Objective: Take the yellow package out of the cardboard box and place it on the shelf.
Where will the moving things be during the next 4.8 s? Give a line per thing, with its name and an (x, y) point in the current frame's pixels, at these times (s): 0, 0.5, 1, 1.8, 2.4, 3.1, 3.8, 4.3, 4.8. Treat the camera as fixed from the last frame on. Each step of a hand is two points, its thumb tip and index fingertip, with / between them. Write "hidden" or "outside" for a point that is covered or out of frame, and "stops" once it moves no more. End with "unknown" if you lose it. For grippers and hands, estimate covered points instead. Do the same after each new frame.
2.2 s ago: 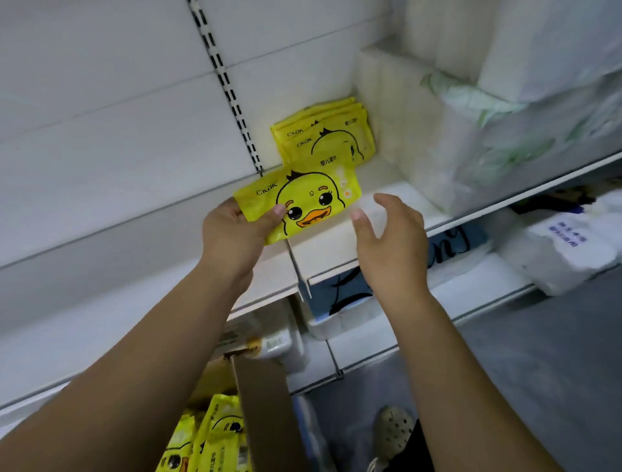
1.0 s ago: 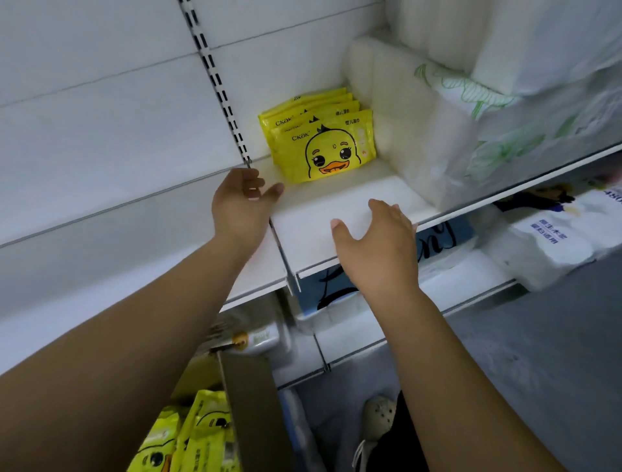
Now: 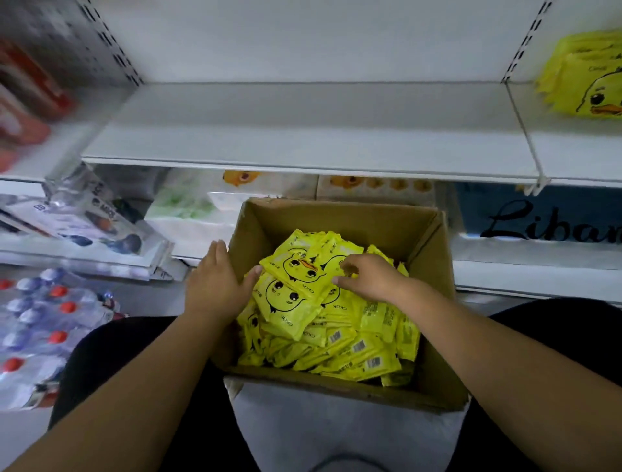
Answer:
yellow duck wipes pack: (301, 263) (292, 262) (274, 307) (354, 259) (405, 327) (415, 346) (387, 336) (371, 298) (407, 255)
yellow duck wipes pack: (286, 301) (286, 301) (298, 291) (325, 271) (371, 275) hidden hidden (361, 350) (392, 303)
left hand: (257, 265)/(220, 243) (247, 269)/(228, 255) (245, 267)/(227, 254) (288, 260)/(261, 240) (376, 317)/(356, 298) (364, 319)/(355, 314) (316, 316)/(322, 330) (323, 319)/(331, 338) (349, 258)/(355, 264)
right hand: (333, 279)/(344, 269) (292, 283)/(322, 271) (272, 321)/(291, 303) (348, 275)/(356, 251) (437, 291)/(434, 258) (455, 275)/(448, 284) (435, 251)/(428, 254) (426, 252)/(394, 250) (448, 251)/(442, 220)

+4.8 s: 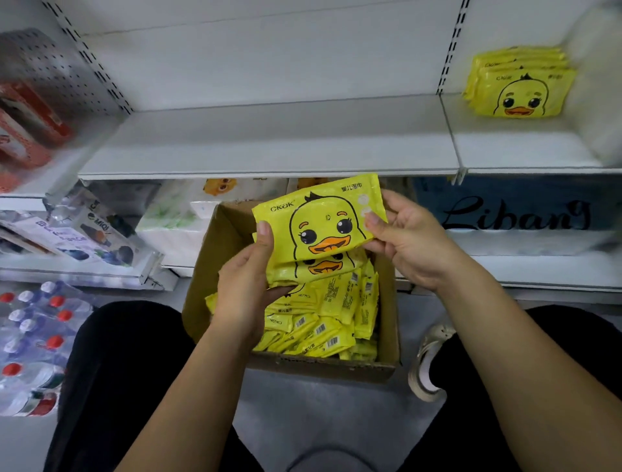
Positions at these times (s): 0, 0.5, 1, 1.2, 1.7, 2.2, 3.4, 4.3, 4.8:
yellow duck wipes pack: (319, 220) (399, 143) (496, 92) (520, 88) (530, 98) stops
yellow duck wipes pack: (321, 266) (408, 197) (542, 156) (563, 156) (559, 162) (486, 158) (423, 172) (466, 169) (517, 123)
left hand: (271, 222)/(288, 235) (374, 150)/(373, 156) (476, 91)/(471, 95) (505, 95)/(497, 90) (516, 100)/(475, 104) (472, 115)/(475, 131) (386, 162)/(395, 170) (466, 166)/(452, 163) (519, 124)/(512, 112)
right hand: (362, 221)/(355, 196) (423, 177)/(422, 178) (553, 142)/(585, 143) (577, 143)/(604, 146) (573, 146)/(595, 154) (530, 139)/(523, 142) (490, 163)/(466, 165) (540, 167)/(527, 164) (534, 162)/(554, 155)

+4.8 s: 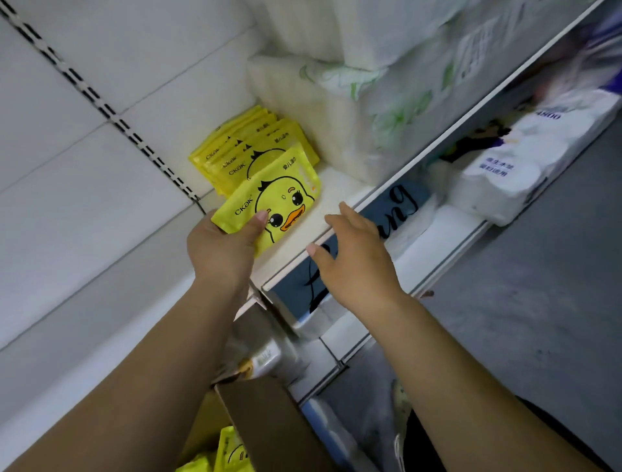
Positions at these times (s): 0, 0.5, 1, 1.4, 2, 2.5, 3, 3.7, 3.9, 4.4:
yellow duck wipes pack: (272, 201) (281, 173) (286, 172) stops
left hand: (266, 213)/(252, 205) (270, 178)/(255, 184) (264, 209)/(230, 210) (198, 363)/(163, 340) outside outside outside outside outside outside
right hand: (311, 242)/(325, 214) (309, 239)/(324, 212) (314, 233)/(327, 215) (247, 365)/(266, 318) outside outside outside outside outside outside

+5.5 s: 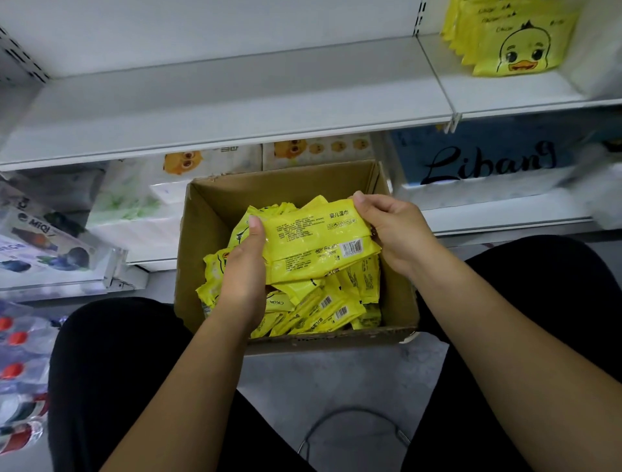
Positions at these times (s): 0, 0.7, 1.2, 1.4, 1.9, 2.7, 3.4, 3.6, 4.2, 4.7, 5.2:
yellow duck wipes pack: (317, 239) (283, 226) (294, 209) (295, 206) (311, 202) (367, 181) (410, 186) (419, 195) (430, 165) (482, 86) (520, 39)
yellow duck wipes pack: (299, 286) (271, 188) (285, 261) (284, 261) (280, 263) (350, 236) (389, 247) (390, 242) (411, 222) (464, 155) (545, 116)
left hand: (258, 212)/(281, 233) (218, 210)/(250, 209) (237, 209)/(255, 221) (238, 216)/(257, 226) (242, 217)/(265, 237) (337, 193)/(341, 198) (404, 199)/(380, 203) (397, 194)/(393, 206) (417, 172)/(402, 179) (470, 108)/(452, 111) (506, 60)/(492, 67)
right hand: (355, 199)/(349, 201) (319, 216)/(311, 221) (342, 203)/(330, 214) (345, 203)/(342, 215) (358, 189)/(350, 201) (378, 191)/(369, 177) (411, 181)/(407, 180) (416, 190)/(416, 169) (448, 169)/(454, 140) (506, 120)/(494, 117) (575, 105)/(585, 107)

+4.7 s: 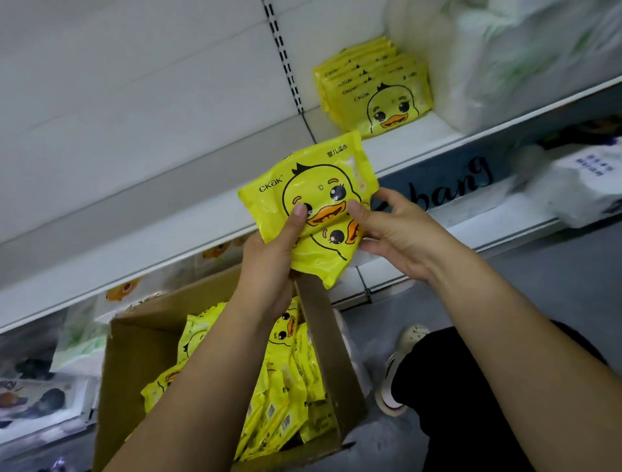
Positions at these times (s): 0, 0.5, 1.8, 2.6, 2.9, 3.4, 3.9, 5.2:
yellow duck wipes pack: (309, 188) (356, 118) (395, 107) stops
yellow duck wipes pack: (328, 247) (416, 175) (329, 226) (236, 319) (240, 311) (241, 277) (266, 260) (397, 126)
left hand: (306, 210)/(307, 206) (356, 134)/(351, 140) (279, 215)/(289, 222) (146, 345)/(155, 363) (149, 325)/(164, 335) (189, 324)/(208, 318) (212, 312)/(224, 305) (392, 124)/(362, 138)
right hand: (347, 211)/(360, 193) (441, 155)/(456, 150) (346, 209)/(356, 213) (267, 263)/(253, 275) (271, 254)/(265, 266) (274, 268)/(262, 251) (307, 261)/(294, 237) (417, 147)/(435, 140)

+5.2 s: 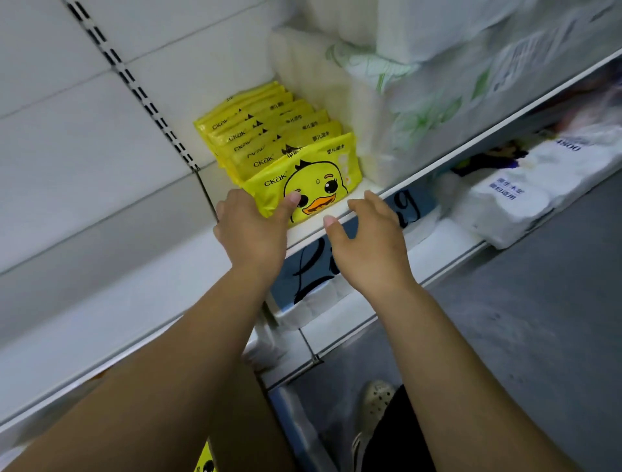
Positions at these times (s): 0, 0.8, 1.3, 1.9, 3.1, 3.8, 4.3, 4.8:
left hand: (297, 188)/(264, 205) (209, 269)/(187, 259) outside outside outside outside outside outside
right hand: (329, 216)/(350, 200) (266, 278)/(287, 248) outside/(148, 456) outside/(147, 425) outside outside (150, 451)/(144, 469) outside

